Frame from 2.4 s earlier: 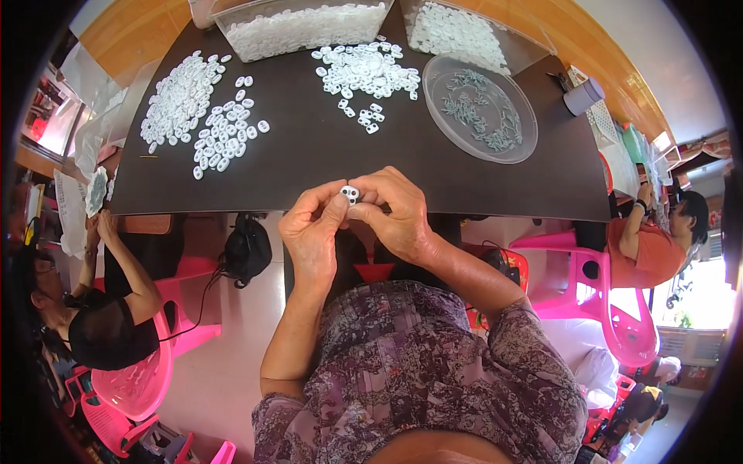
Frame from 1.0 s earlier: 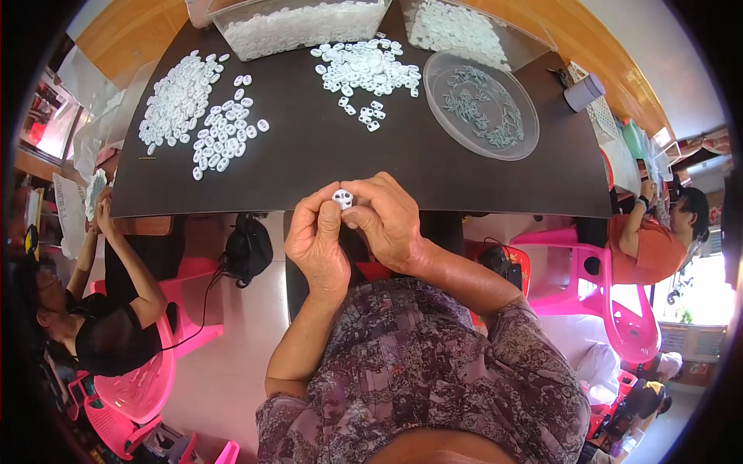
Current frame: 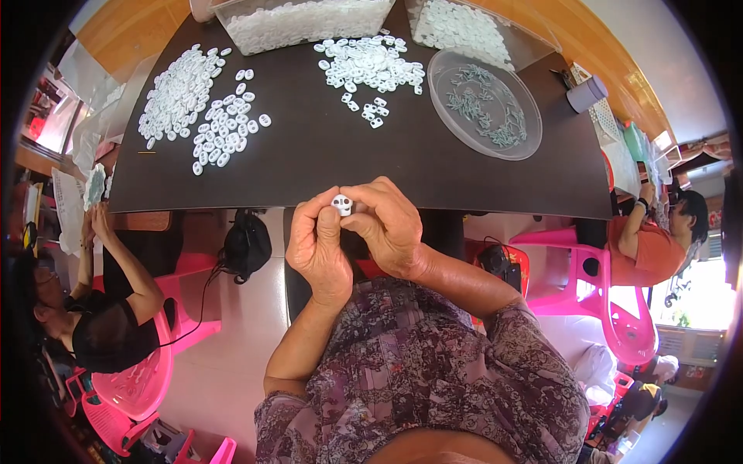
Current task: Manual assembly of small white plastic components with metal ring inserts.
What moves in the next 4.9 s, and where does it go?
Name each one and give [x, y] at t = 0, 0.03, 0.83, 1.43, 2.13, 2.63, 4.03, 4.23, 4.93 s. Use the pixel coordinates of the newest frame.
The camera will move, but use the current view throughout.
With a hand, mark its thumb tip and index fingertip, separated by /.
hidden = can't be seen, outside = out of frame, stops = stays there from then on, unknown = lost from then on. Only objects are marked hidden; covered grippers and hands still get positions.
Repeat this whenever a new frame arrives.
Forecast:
white two-hole plastic cord lock: [341, 204] [341, 205] [342, 209] [342, 212] [397, 135] outside hidden hidden hidden
left hand: [329, 209]/[331, 194] [329, 209]/[330, 194] [330, 215]/[334, 198] [332, 219]/[336, 204] [305, 111]/[308, 98] [316, 85]/[337, 68] [369, 121]/[375, 115] [368, 128]/[374, 124] [378, 152]/[386, 145]
right hand: [346, 213]/[349, 188] [345, 215]/[349, 188] [344, 218]/[348, 195] [344, 224]/[349, 204] [404, 138]/[403, 135] outside [436, 90]/[436, 85] [449, 101]/[447, 96] [459, 117]/[457, 115]

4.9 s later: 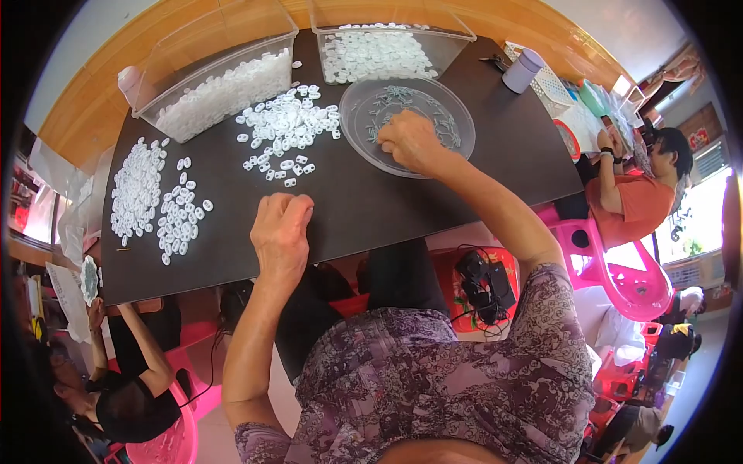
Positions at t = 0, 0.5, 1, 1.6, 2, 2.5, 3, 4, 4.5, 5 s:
left hand: [306, 211]/[309, 204] [309, 226]/[309, 222] [306, 233]/[307, 226] [296, 239]/[296, 232] [297, 243]/[296, 232] [300, 254]/[299, 242] [304, 260]/[303, 250] stops
right hand: [387, 145]/[384, 143] [386, 145]/[386, 142] [387, 144]/[388, 144] [390, 147]/[395, 144] [373, 158]/[371, 153] [315, 241]/[311, 233] [314, 251]/[310, 239] [309, 256]/[307, 247] [303, 252]/[303, 245] [303, 248]/[305, 244]

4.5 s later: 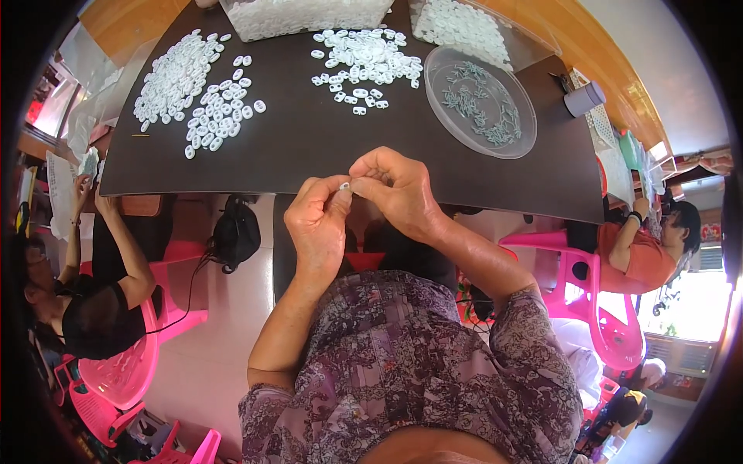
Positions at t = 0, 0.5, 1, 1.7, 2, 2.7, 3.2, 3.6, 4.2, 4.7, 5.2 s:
small white plastic insert: [345, 186] [346, 182] [332, 171] [332, 168] [332, 169] [342, 168] [352, 174] [349, 173] [346, 175] stops
small metal spring: [351, 183] [351, 180] [341, 168] [341, 164] [341, 165] [349, 165] [358, 172] [356, 171] [353, 172] stops
white oval plastic housing: [360, 93] [360, 93] [360, 93] [359, 90] [360, 93] [357, 167] [364, 170] [365, 166] [365, 165] [360, 165] [359, 169]
left hand: [348, 191]/[351, 182] [350, 186]/[352, 179] [335, 173]/[337, 165] [335, 169]/[336, 161] [334, 169]/[336, 162] [337, 166]/[341, 161] [346, 171]/[353, 167] [343, 170]/[350, 166] [345, 175]/[348, 166] [349, 179]/[351, 169] [348, 181]/[348, 171]
right hand: [357, 183]/[357, 176] [358, 179]/[359, 176] [368, 141]/[368, 137] [363, 90]/[370, 86] [367, 97]/[373, 93] [363, 167]/[358, 159] [368, 170]/[361, 163] [367, 173]/[361, 161] [373, 164]/[367, 156] [369, 167]/[364, 157] [366, 168]/[362, 158]

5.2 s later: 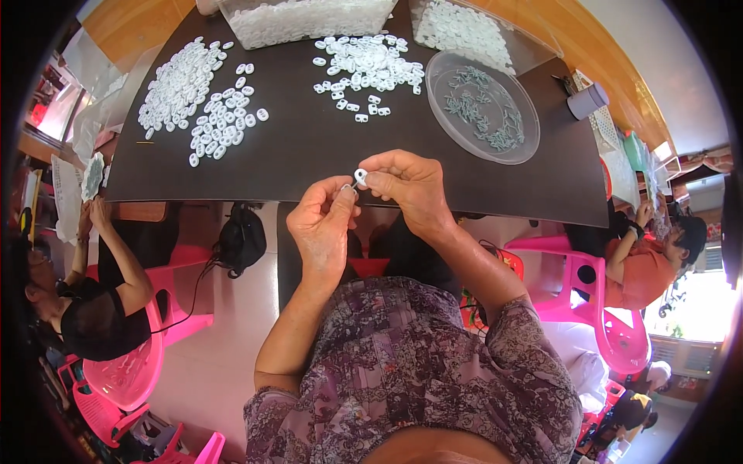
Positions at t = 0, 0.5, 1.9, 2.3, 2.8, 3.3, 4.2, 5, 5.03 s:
white oval plastic housing: [361, 177] [362, 175] [355, 183] [354, 184] [350, 185] [351, 182] [350, 190] stops
right hand: [368, 176]/[364, 166] [371, 176]/[365, 167] [366, 185]/[359, 177] [365, 184]/[358, 176] [362, 185]/[355, 178] [358, 201]/[351, 175] [359, 201]/[355, 177] stops

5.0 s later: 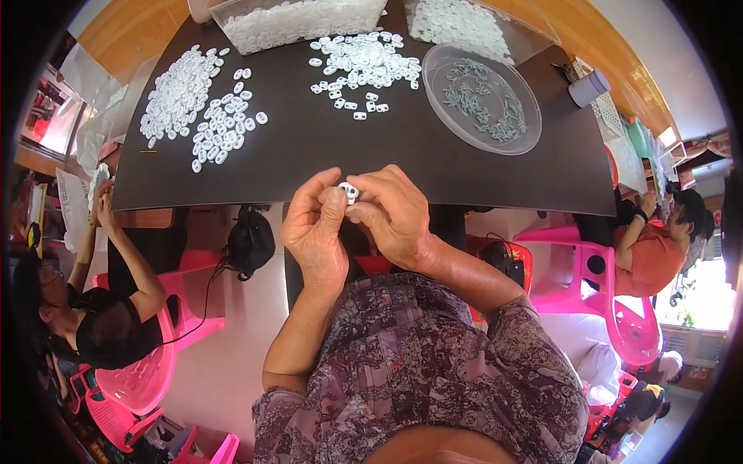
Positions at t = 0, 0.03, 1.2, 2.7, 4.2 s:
left hand: [336, 190]/[336, 179] [338, 190]/[338, 178] [334, 201]/[338, 196] [315, 116]/[321, 99] [376, 185]/[374, 181]
right hand: [354, 203]/[354, 176] [355, 202]/[356, 176] [351, 201]/[351, 187] outside [456, 111]/[454, 111]

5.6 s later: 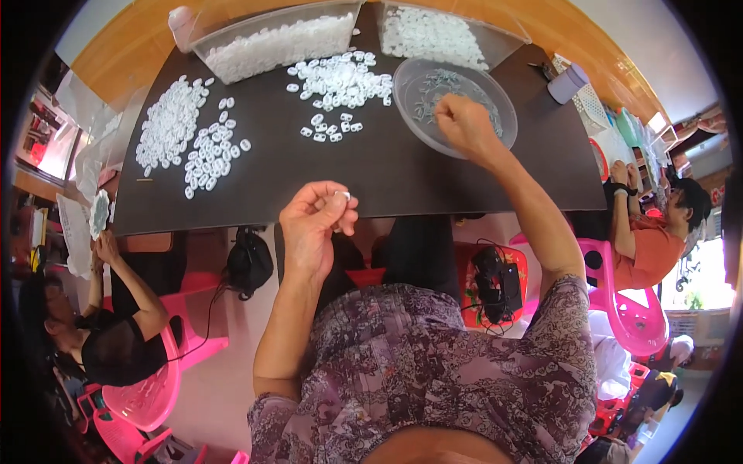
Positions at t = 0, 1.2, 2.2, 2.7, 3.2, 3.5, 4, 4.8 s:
small white plastic insert: [344, 195] [339, 203] [339, 212] [336, 206] [329, 204] [327, 201] [315, 197] [318, 197]
small metal spring: hidden [355, 197] [347, 211] [342, 204] [338, 201] [335, 198] [321, 192] [323, 192]
white oval plastic housing: [317, 119] [317, 119] [317, 119] [317, 119] [317, 119] [314, 108] [325, 108] [327, 183]
left hand: [339, 191]/[342, 191] [338, 199]/[340, 198] [342, 211]/[345, 210] [337, 205]/[341, 202] [327, 204]/[332, 199] [325, 200]/[329, 195] [312, 196]/[315, 188] [320, 196]/[321, 187]
right hand: [440, 115]/[443, 114] [362, 199]/[363, 196] [355, 213]/[356, 213] [351, 202]/[351, 205] [350, 180]/[350, 178] [329, 117]/[320, 111] [327, 125]/[323, 119] [332, 178]/[326, 173]

